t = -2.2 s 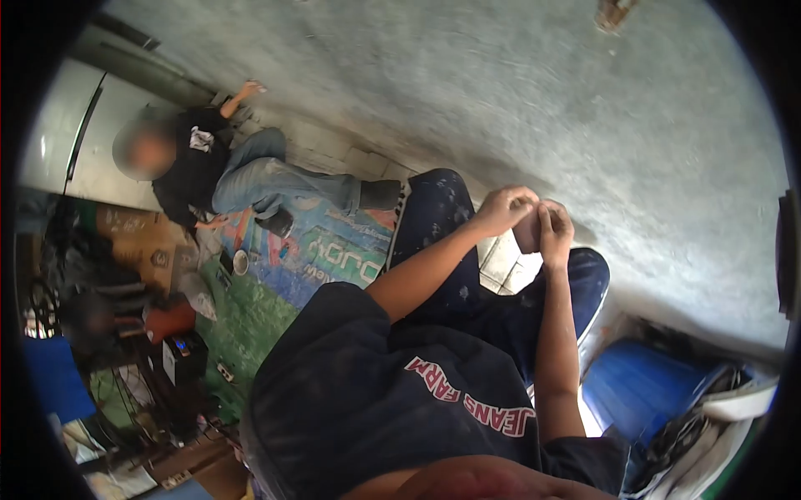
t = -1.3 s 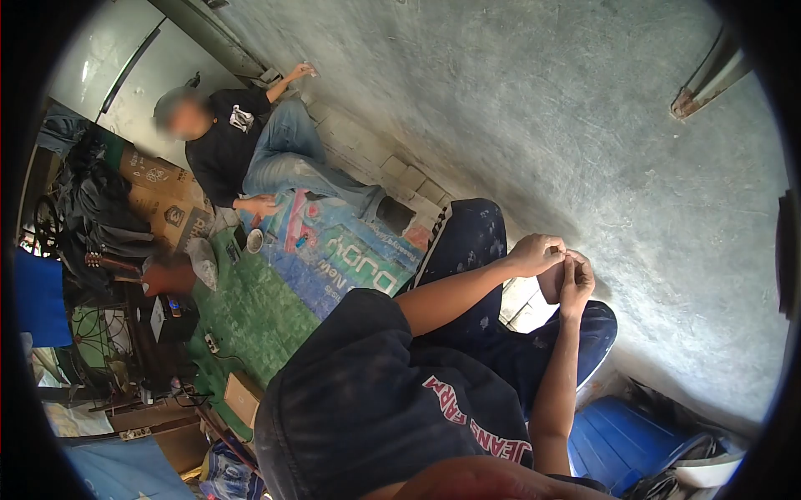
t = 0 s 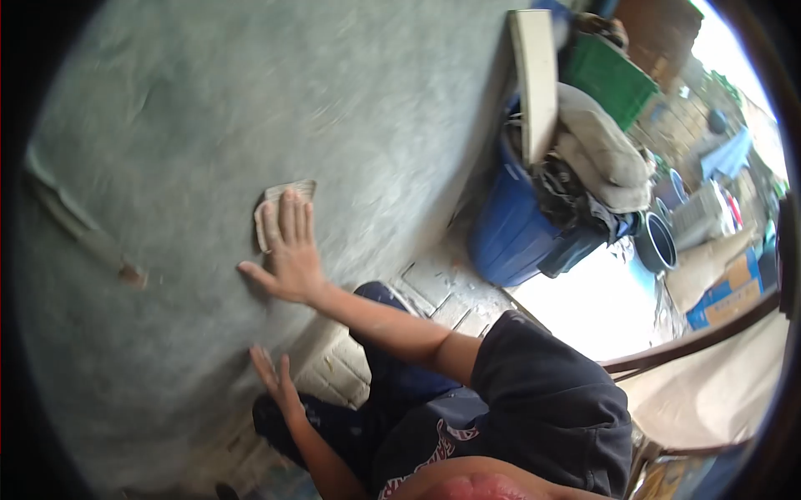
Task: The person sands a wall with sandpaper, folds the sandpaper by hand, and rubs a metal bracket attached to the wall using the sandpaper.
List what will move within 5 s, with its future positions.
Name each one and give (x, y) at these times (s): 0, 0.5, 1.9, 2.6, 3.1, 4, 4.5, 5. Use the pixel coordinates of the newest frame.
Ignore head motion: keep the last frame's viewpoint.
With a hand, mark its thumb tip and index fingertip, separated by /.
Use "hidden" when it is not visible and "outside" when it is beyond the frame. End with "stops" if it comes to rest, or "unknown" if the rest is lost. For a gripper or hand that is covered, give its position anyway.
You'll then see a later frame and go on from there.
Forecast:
brown sandpaper piece: (283, 210) (298, 190) (305, 336) (297, 339) (304, 335) (306, 335) (299, 339) (302, 345)
left hand: (286, 358)/(252, 347) (285, 356)/(252, 344) (295, 349)/(275, 340) (305, 346)/(295, 341) (295, 344)/(292, 338) (288, 343)/(286, 344) (298, 342)/(294, 341) (293, 340)/(286, 338)
right hand: (243, 272)/(264, 206) (245, 246)/(286, 180) (305, 327)/(292, 318) (301, 325)/(296, 321) (302, 318)/(297, 323) (299, 334)/(296, 326) (302, 347)/(297, 338) (300, 330)/(290, 338)

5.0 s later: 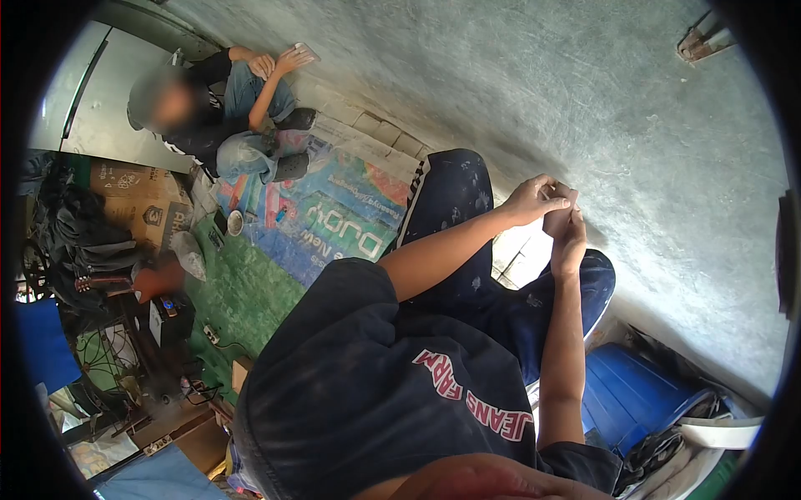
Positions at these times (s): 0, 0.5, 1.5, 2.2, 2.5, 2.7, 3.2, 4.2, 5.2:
left hand: (568, 204)/(559, 189) (565, 202)/(555, 187) (566, 209)/(554, 196) (563, 202)/(552, 203) (559, 198)/(552, 196) (559, 197)/(554, 197) (554, 199)/(558, 199) (556, 189)/(548, 166) (561, 186)/(554, 193)
right hand: (577, 210)/(563, 196) (564, 209)/(564, 206) (571, 208)/(566, 205) (561, 211)/(556, 210) (562, 212)/(557, 211) (561, 211)/(563, 207) (558, 209)/(559, 202) (548, 202)/(554, 193) (570, 204)/(558, 200)

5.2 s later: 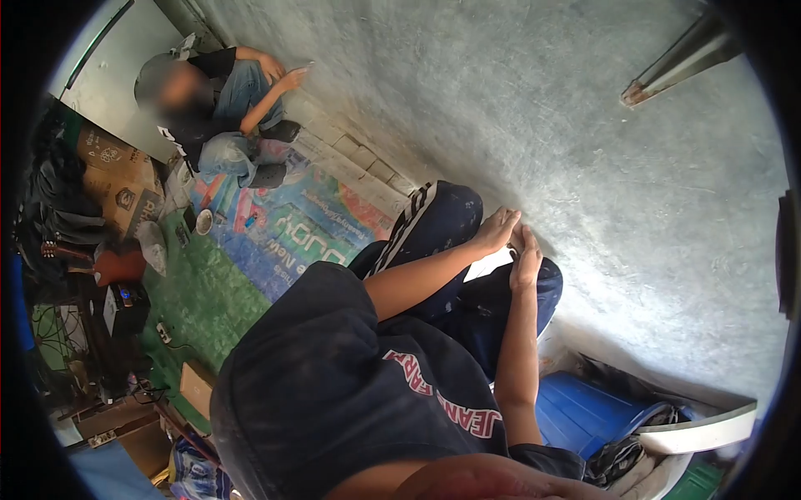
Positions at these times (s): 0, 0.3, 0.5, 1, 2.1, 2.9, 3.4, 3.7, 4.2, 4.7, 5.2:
brown sandpaper piece: (514, 240) (516, 240) (514, 242) (502, 240) (517, 238) (579, 233) (567, 237) stops
left hand: (520, 212)/(513, 219) (518, 213)/(514, 221) (517, 215)/(514, 222) (507, 222)/(506, 225) (514, 227)/(521, 223) (515, 200)/(517, 208) (515, 197)/(516, 212) (515, 200)/(517, 214) (518, 222)/(515, 191) (516, 238)/(521, 206) (512, 238)/(521, 215)
right hand: (526, 228)/(516, 226) (527, 229)/(516, 230) (525, 232)/(515, 231) (509, 235)/(503, 238) (530, 234)/(532, 228) (573, 238)/(584, 228) (557, 245)/(574, 236) (572, 226)/(585, 234) (575, 224)/(574, 242) stops

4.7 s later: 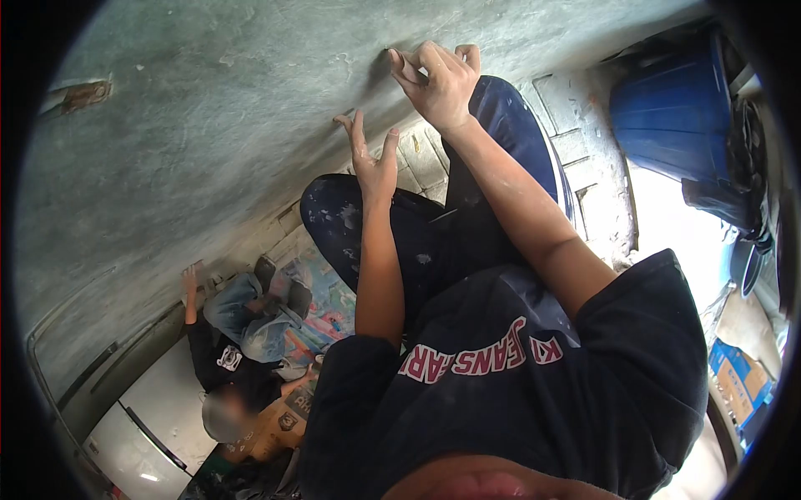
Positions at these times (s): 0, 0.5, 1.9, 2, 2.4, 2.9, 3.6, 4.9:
left hand: (397, 131)/(359, 110) (397, 134)/(371, 111) (397, 133)/(375, 112) (397, 133)/(375, 112) (399, 132)/(380, 112) (399, 131)/(382, 112) (403, 132)/(385, 111) (409, 133)/(392, 110)
right hand: (388, 54)/(421, 73) (391, 55)/(415, 69) (400, 62)/(404, 52) (399, 62)/(403, 54) (394, 57)/(400, 53) (395, 57)/(407, 57) (395, 59)/(403, 58) (400, 65)/(402, 59)

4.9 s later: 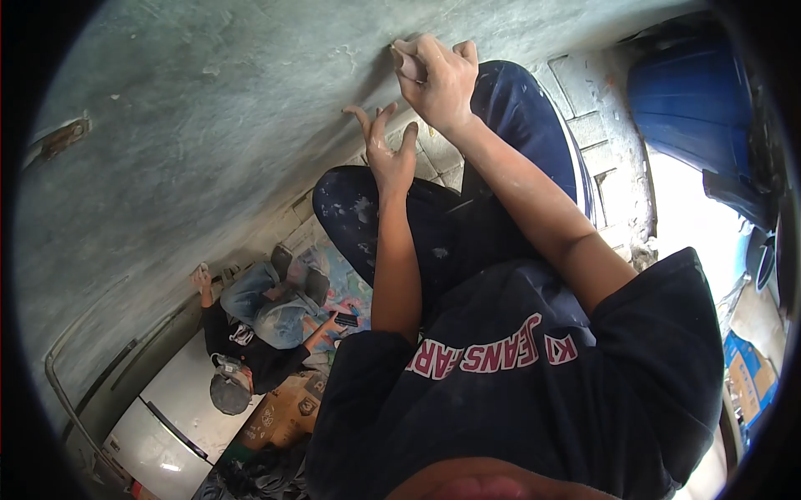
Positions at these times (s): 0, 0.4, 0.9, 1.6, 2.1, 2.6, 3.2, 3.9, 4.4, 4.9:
brown sandpaper piece: (409, 64) (381, 71) (417, 64) (523, 5) (517, 11) (516, 11) (513, 13) (517, 11) (522, 11) (524, 10)
right hand: (400, 58)/(401, 52) (368, 68)/(383, 61) (403, 57)/(408, 52) outside (505, 4)/outside (500, 4)/outside (499, 3)/outside (498, 6)/outside outside (512, 6)/outside

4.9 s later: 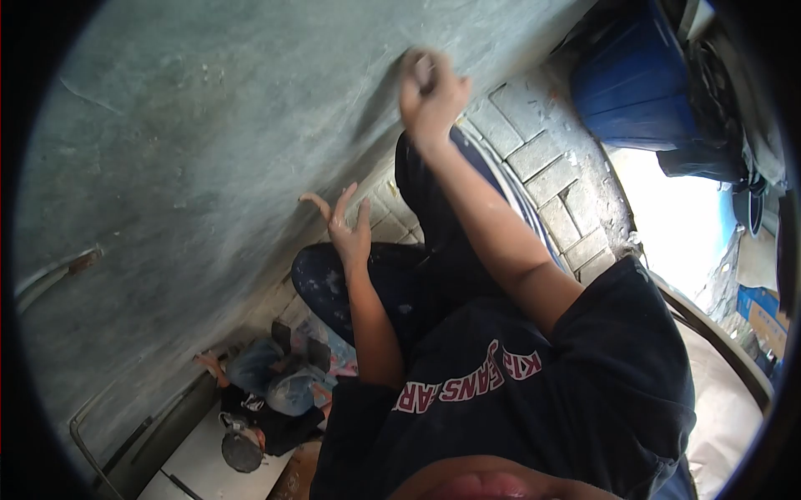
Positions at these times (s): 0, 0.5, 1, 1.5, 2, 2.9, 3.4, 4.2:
brown sandpaper piece: (423, 70) (327, 197) (343, 194) (342, 192) (356, 193) (358, 188) (346, 194) (420, 69)
left hand: (365, 202)/(353, 186) (308, 211)/(320, 190) (333, 194)/(339, 185) (330, 200)/(328, 187) (350, 192)/(332, 178) (345, 203)/(334, 183) (332, 205)/(321, 183) (331, 202)/(332, 188)
right hand: (412, 69)/(413, 63) (326, 207)/(332, 191) (341, 206)/(344, 189) (346, 192)/(354, 182) (344, 176)/(356, 196) (356, 178)/(356, 174) (337, 206)/(350, 178) (403, 64)/(412, 60)

